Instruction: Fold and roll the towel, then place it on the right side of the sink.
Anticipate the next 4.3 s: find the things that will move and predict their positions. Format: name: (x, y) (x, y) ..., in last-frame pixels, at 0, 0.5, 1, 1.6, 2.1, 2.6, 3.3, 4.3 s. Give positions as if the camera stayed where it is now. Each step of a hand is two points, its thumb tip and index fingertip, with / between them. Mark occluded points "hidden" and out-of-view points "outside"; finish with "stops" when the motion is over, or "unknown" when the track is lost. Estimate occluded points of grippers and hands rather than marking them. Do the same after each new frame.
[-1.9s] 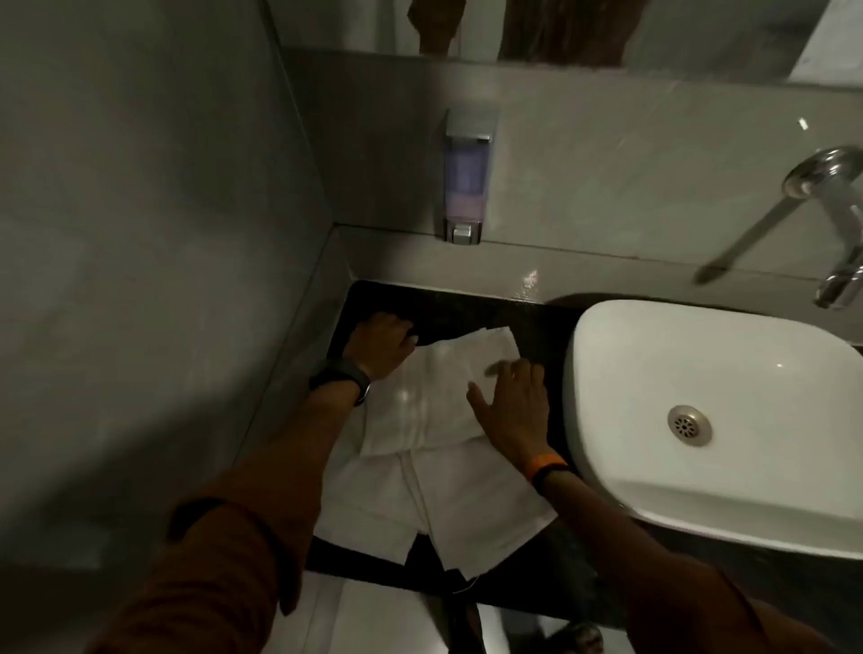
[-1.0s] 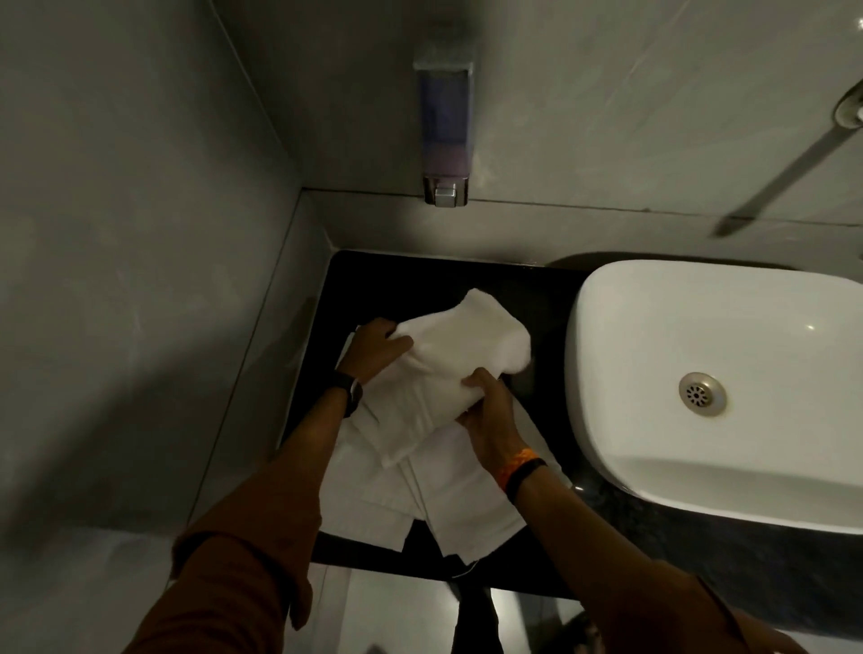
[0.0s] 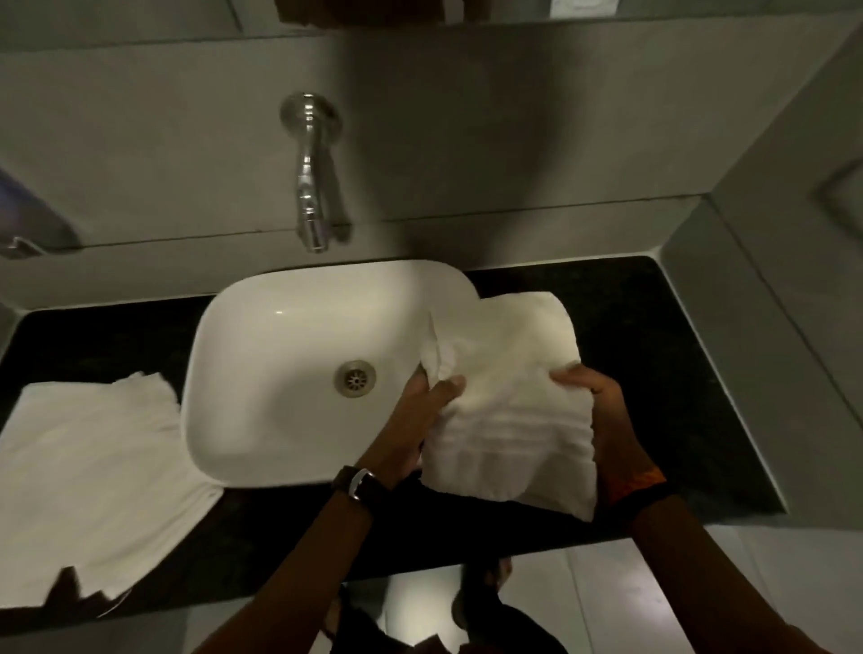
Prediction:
white hand towel: (510, 402) (572, 408) (580, 414) (576, 396) (571, 394) (567, 402) (564, 412) (653, 308)
left hand: (468, 375)/(470, 353) (558, 437)/(521, 404) (585, 466)/(567, 425) (580, 454)/(579, 436) (582, 445)/(577, 428) (576, 435)/(572, 415) (576, 430)/(559, 401) (652, 322)/(639, 298)
right hand: (555, 375)/(527, 369) (610, 423)/(628, 394) (632, 456)/(632, 422) (615, 477)/(604, 449) (609, 476)/(593, 430) (595, 466)/(586, 418) (575, 425)/(565, 392) (688, 313)/(686, 296)

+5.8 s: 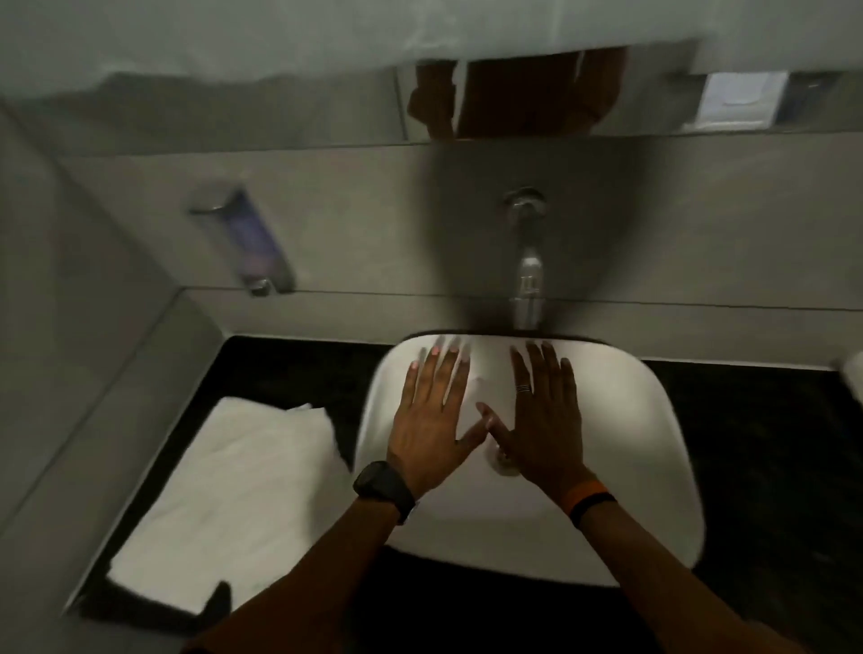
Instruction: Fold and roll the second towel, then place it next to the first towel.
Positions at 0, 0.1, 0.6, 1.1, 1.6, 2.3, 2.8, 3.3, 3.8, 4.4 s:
white hand towel: (286, 499) (286, 499) (253, 502) (233, 501) (442, 516) (801, 567) (762, 548) (766, 527) (768, 539) (777, 546)
left hand: (475, 417)/(445, 358) (389, 424)/(364, 372) (241, 508)/(206, 481) (239, 497)/(210, 454) (442, 500)/(407, 428) (736, 564)/(720, 493) outside/(757, 638) (763, 625)/(755, 580) (768, 615)/(749, 579) (773, 610)/(731, 549)
right hand: (467, 406)/(504, 352) (388, 416)/(422, 361) (276, 487)/(316, 453) (259, 469)/(270, 441) (503, 478)/(525, 438) (830, 576)/(852, 519) outside outside/(793, 596) (793, 646)/(768, 580) (760, 607)/(740, 541)

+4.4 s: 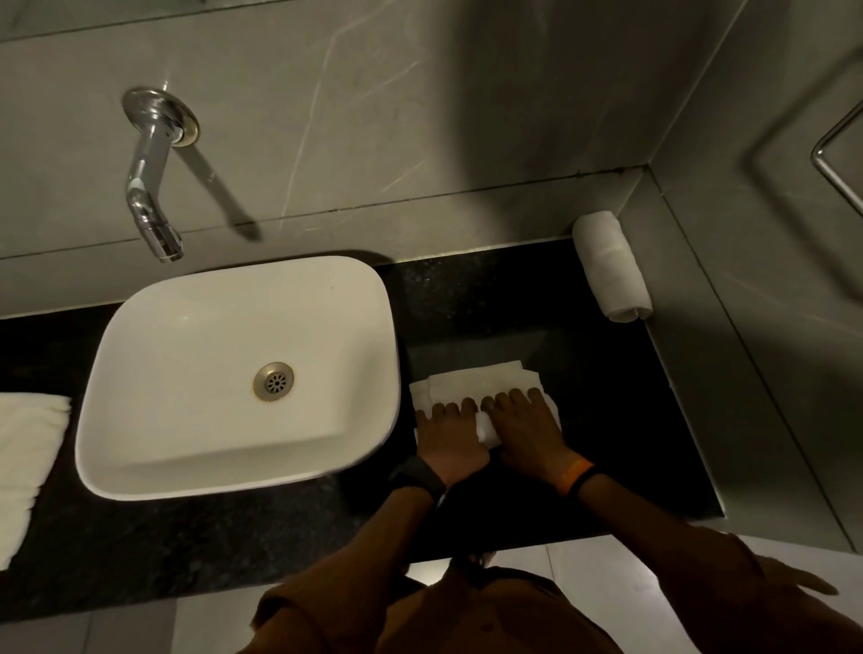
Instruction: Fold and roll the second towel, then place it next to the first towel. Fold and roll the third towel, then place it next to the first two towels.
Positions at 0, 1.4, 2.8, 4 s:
white hand towel: (483, 402) (539, 320) (571, 279) (571, 279)
white hand towel: (27, 461) (27, 461) (27, 461) (86, 488)
left hand: (487, 451)/(470, 412) (538, 335)/(526, 310) (254, 311)/(233, 268) outside
right hand: (489, 450)/(484, 402) (561, 332)/(568, 318) (268, 317)/(291, 265) outside

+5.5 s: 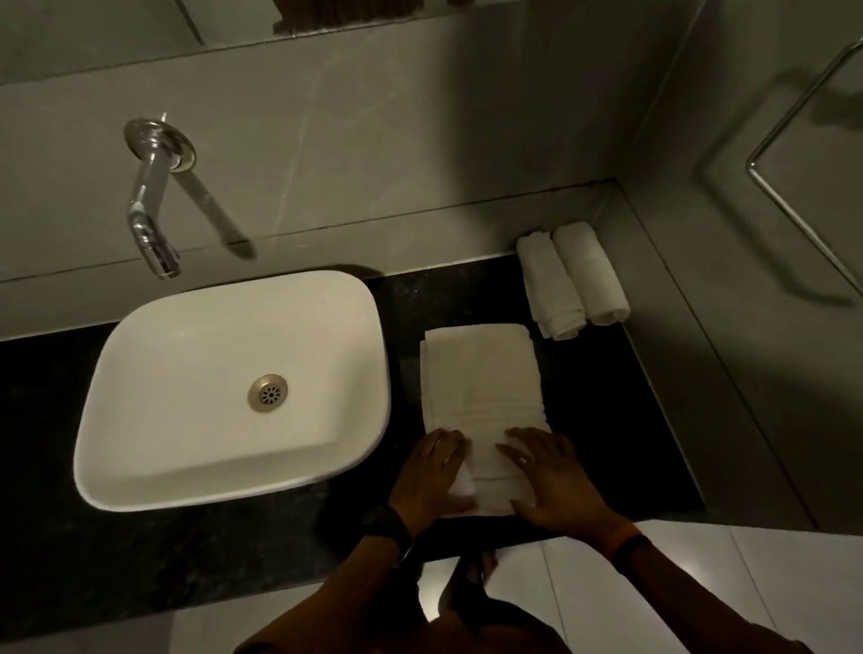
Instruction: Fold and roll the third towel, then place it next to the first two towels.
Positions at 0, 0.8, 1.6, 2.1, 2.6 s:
white hand towel: (483, 411) (476, 388) (476, 403) (472, 408) (487, 354)
left hand: (468, 517)/(461, 454) (479, 440)/(475, 420) (475, 469)/(458, 430) (468, 437)/(462, 396) (517, 416)/(468, 355)
right hand: (514, 507)/(505, 454) (497, 459)/(499, 427) (476, 438)/(478, 415) (469, 424)/(478, 406) (490, 346)/(506, 339)

